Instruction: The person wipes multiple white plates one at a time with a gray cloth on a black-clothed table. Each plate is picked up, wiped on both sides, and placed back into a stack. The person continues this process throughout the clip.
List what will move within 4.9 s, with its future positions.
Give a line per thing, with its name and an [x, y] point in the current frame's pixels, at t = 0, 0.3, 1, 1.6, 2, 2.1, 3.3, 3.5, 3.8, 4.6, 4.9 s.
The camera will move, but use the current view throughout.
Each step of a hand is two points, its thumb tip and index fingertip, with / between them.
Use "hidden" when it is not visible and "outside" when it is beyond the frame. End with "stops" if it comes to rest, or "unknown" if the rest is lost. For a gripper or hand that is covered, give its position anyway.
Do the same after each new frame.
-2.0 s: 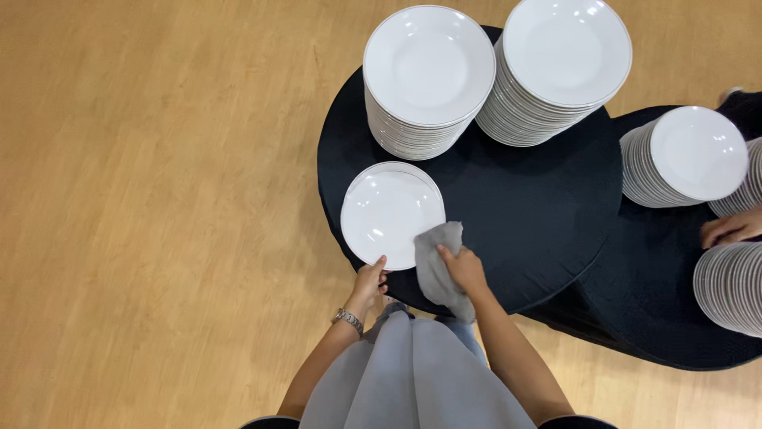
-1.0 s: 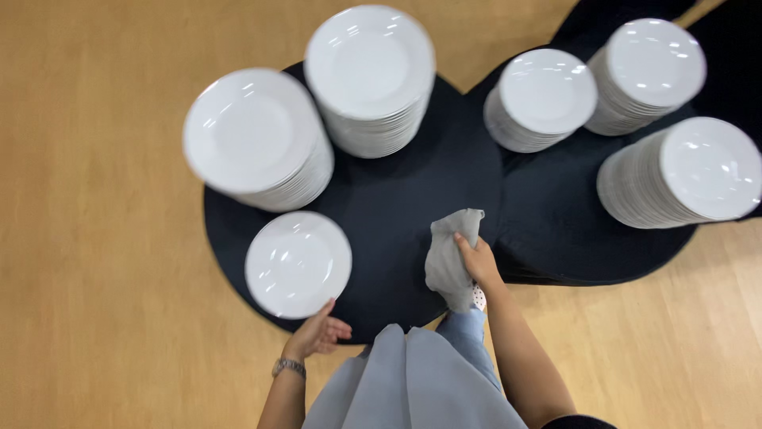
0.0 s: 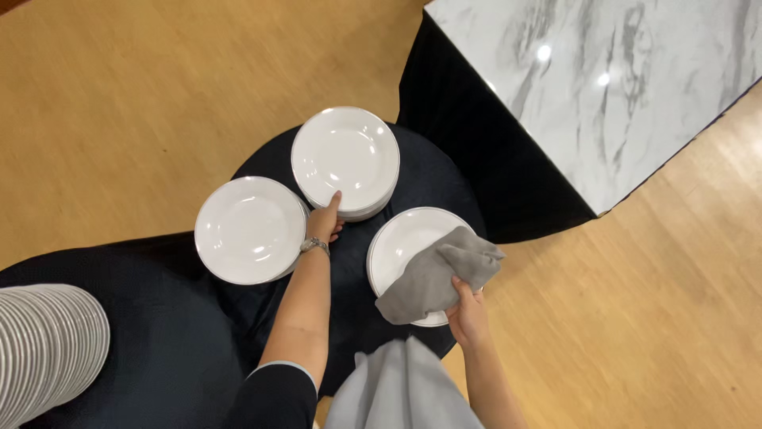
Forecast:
gray cloth: [437, 274] [444, 267] [406, 204] [171, 255] [166, 365] [134, 379] outside outside [168, 427] [205, 388] [229, 370]
white plate: [345, 158] [355, 163] [311, 184] [130, 411] outside outside outside outside outside outside outside
left hand: [339, 192]/[343, 216] [337, 196]/[342, 212] [279, 203]/[285, 197] [132, 418]/[152, 375] outside outside outside outside outside outside [195, 424]/[212, 419]
right hand: [458, 277]/[458, 261] [464, 268]/[459, 254] [405, 229]/[395, 213] [187, 269]/[181, 234] [158, 392]/[147, 342] [137, 409]/[114, 368] outside/[140, 413] outside/[146, 408] outside/[163, 409] [191, 397]/[202, 373] [220, 374]/[229, 363]

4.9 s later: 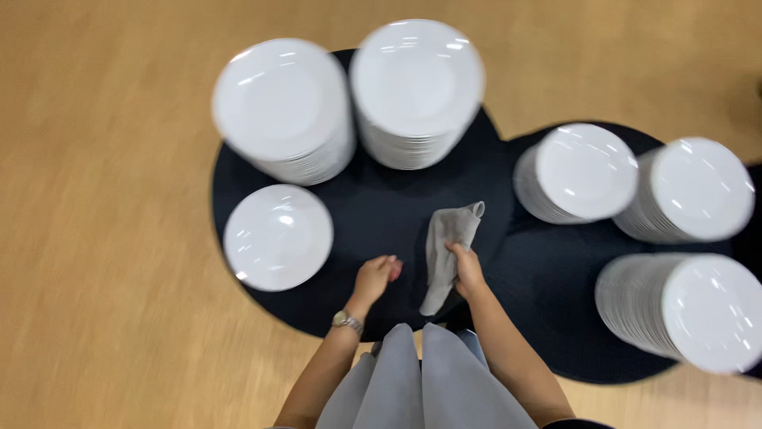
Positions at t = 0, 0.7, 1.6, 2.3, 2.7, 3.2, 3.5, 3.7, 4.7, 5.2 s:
gray cloth: [448, 248] [717, 303] [705, 299] [614, 211] [522, 198] [484, 214] [467, 216] [441, 235] [375, 252] [382, 253]
white plate: [702, 188] [702, 188] [656, 183] [678, 199] [529, 214] [437, 214] [409, 232] [394, 214] [324, 247] [310, 238]
left hand: [393, 259]/[397, 266] [602, 221]/[585, 219] [580, 187]/[567, 183] [569, 204]/[563, 186] [445, 220]/[446, 203] [368, 244]/[367, 218] [335, 232]/[337, 214] [347, 249]/[338, 232] [333, 275]/[338, 272] [330, 273]/[342, 276]
right hand: [449, 245]/[444, 243] [746, 309]/[731, 293] [729, 300]/[714, 289] [585, 220]/[592, 180] [529, 196]/[544, 161] [472, 220]/[474, 187] [457, 216]/[452, 197] [431, 236]/[427, 220] [367, 245]/[370, 234] [369, 236]/[377, 237]

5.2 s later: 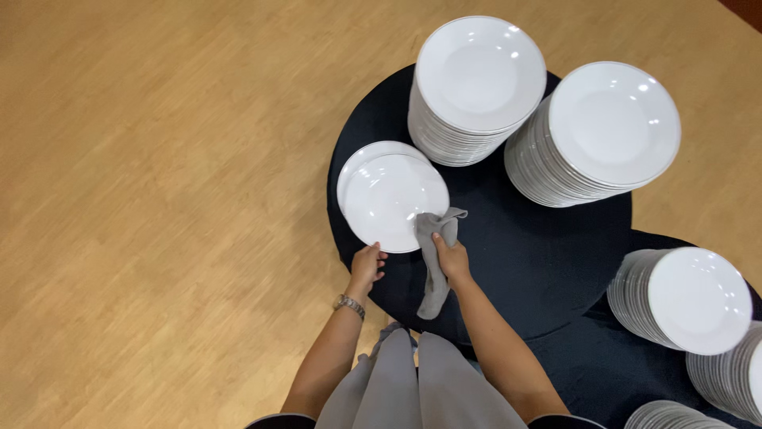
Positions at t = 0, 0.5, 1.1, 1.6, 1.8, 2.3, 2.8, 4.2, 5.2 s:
gray cloth: [436, 254] [461, 269] [591, 344] outside outside outside outside [547, 252] [573, 249]
white plate: [396, 204] [379, 193] [385, 183] stops
white plate: outside outside outside [738, 345] [748, 343] [737, 345] [760, 345] [577, 340] [566, 290]
left hand: [378, 244]/[385, 253] [362, 235]/[370, 251] [519, 307]/[529, 306] [644, 321]/[615, 315] [657, 322]/[631, 324] [643, 309]/[636, 308] [661, 292]/[652, 282] [478, 248]/[483, 237] [468, 210]/[468, 196]
right hand: [436, 232]/[438, 237] [464, 248]/[462, 256] [610, 347]/[596, 337] outside outside outside outside [551, 260]/[533, 228] [584, 245]/[577, 221]

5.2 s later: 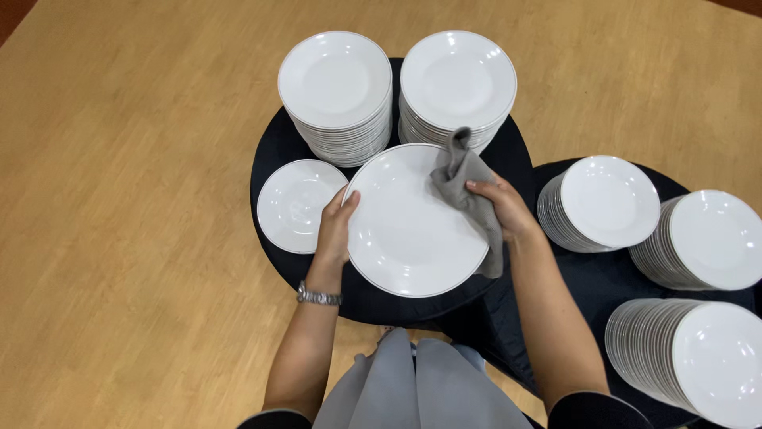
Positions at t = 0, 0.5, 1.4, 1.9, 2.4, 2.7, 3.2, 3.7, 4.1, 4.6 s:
gray cloth: [466, 191] [413, 224] [376, 227] [395, 236] [431, 240] [511, 255] [669, 337] [656, 348] [656, 346] [656, 358]
white plate: [418, 220] [354, 200] [321, 209] [308, 203] [274, 199] stops
white plate: [718, 240] [718, 240] [718, 240] [718, 240] [718, 240] [718, 240] [718, 240] [653, 217] [664, 227] [673, 214]
left hand: [359, 192]/[361, 181] [335, 237]/[330, 231] [350, 253]/[359, 261] [329, 252]/[340, 259] [350, 250]/[362, 271] [445, 255]/[444, 261] [584, 252]/[570, 258] [571, 238]/[559, 247] [574, 233]/[571, 234] [581, 205]/[571, 199]
right hand: [469, 183]/[462, 166] [408, 217]/[414, 204] [374, 217]/[385, 207] [390, 218]/[402, 213] [434, 219]/[439, 220] [532, 245]/[534, 242] [710, 348]/[706, 340] [690, 356]/[684, 351] [693, 355]/[684, 348] [697, 368]/[689, 361]

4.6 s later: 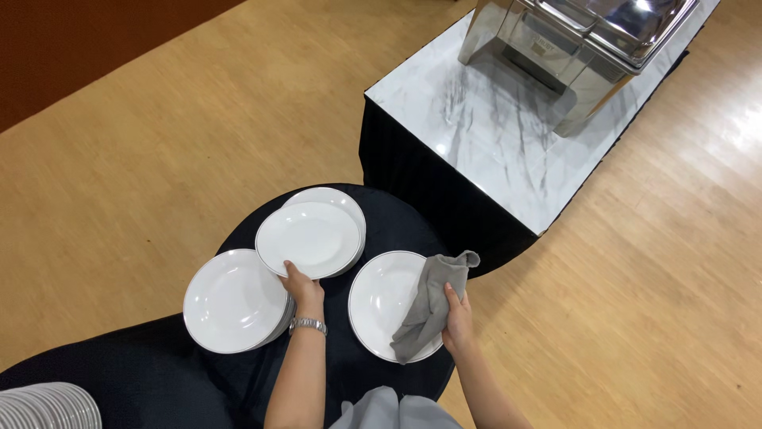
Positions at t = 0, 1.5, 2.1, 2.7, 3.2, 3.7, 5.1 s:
gray cloth: [432, 303] outside outside outside outside outside [235, 406]
white plate: [308, 241] outside outside outside outside outside outside
left hand: [286, 262]/[281, 259] outside outside outside outside outside outside/[251, 400]
right hand: [449, 283]/[446, 274] outside outside outside outside outside [250, 428]/[250, 404]

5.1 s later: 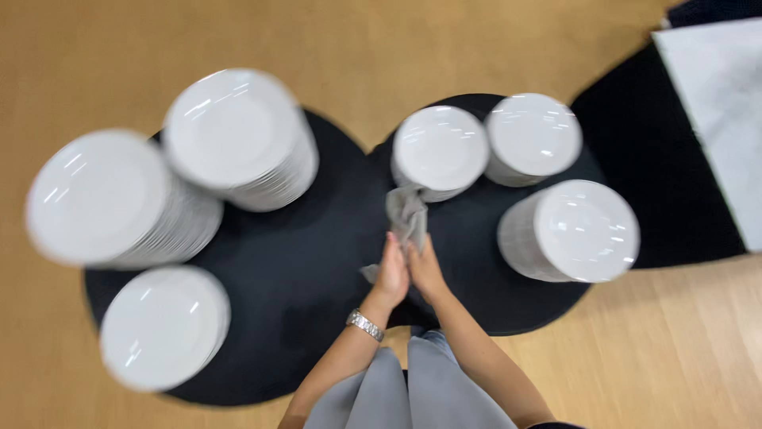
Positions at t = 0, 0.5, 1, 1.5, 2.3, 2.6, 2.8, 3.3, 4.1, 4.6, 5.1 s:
gray cloth: [405, 222] [626, 235] [618, 241] [613, 242] [516, 168] [414, 220] [418, 218] [329, 247] [342, 263] [300, 283] [290, 292]
white plate: [535, 135] [535, 135] [512, 145] [517, 142] [527, 156] [446, 175] [389, 206] [327, 284] [254, 266] [221, 278] [231, 298]
left hand: [392, 236]/[411, 227] [496, 179]/[492, 168] [460, 160]/[444, 143] [465, 144]/[455, 140] [451, 164]/[461, 161] [379, 193]/[388, 183] [332, 229]/[344, 215] [279, 287]/[290, 267] [216, 306]/[218, 279] [237, 313]/[244, 295] [274, 323]/[292, 309]
right hand: [409, 243]/[410, 230] [639, 233]/[631, 227] [643, 234]/[648, 226] [635, 233]/[642, 226] [506, 159]/[528, 125] [413, 234]/[406, 203] [428, 230]/[414, 213] [290, 233]/[272, 220] [329, 228]/[328, 206] [298, 255]/[300, 242] [284, 270]/[290, 251]

